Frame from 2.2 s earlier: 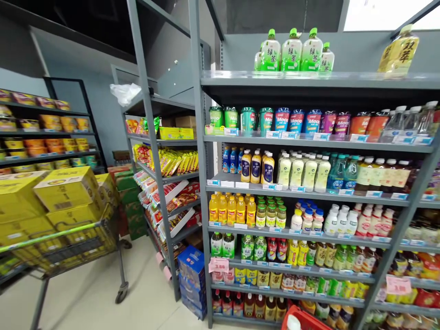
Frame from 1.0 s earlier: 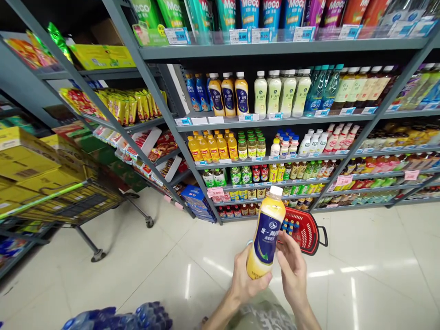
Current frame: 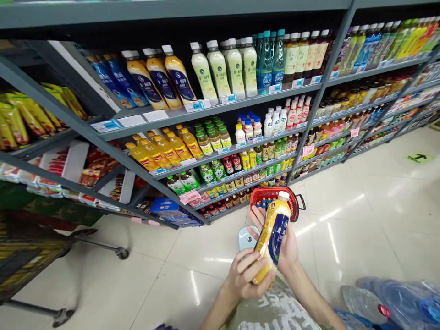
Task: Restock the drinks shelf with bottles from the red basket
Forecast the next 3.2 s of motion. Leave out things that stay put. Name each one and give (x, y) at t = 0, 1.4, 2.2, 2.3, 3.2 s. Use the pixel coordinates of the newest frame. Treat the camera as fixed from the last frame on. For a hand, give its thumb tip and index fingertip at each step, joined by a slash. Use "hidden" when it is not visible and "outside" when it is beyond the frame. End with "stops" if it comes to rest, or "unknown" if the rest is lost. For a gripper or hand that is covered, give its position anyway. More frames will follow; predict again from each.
milk tea bottle with navy label and white cap: (272, 238) (270, 246) (267, 248) (265, 249) (250, 259)
left hand: (262, 266)/(269, 275) (256, 262)/(265, 267) (262, 276)/(265, 269) (264, 277)/(253, 261) (264, 280)/(249, 261)
right hand: (282, 213)/(262, 208) (294, 213)/(271, 206) (286, 212)/(267, 208) (280, 216)/(268, 213) (240, 241)/(238, 237)

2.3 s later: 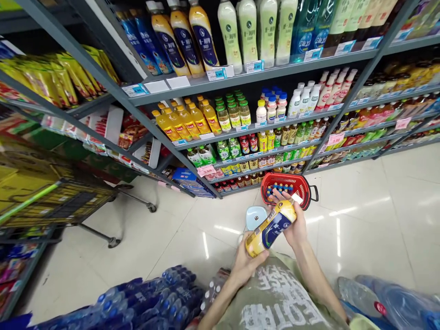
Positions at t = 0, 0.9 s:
milk tea bottle with navy label and white cap: (272, 227) (256, 233)
right hand: (293, 199)/(280, 195) (249, 215)/(247, 211)

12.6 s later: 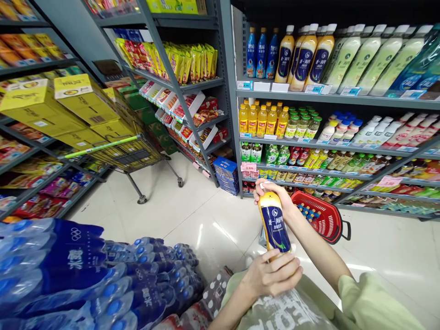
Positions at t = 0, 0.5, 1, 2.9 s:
milk tea bottle with navy label and white cap: (274, 225) (274, 222) (267, 227) (321, 187)
left hand: (295, 277)/(302, 274) (284, 263)/(291, 265) (276, 261)/(253, 229) (333, 198)/(316, 184)
right hand: (262, 186)/(257, 183) (265, 182)/(262, 181) (262, 182)/(258, 179) (312, 164)/(321, 172)

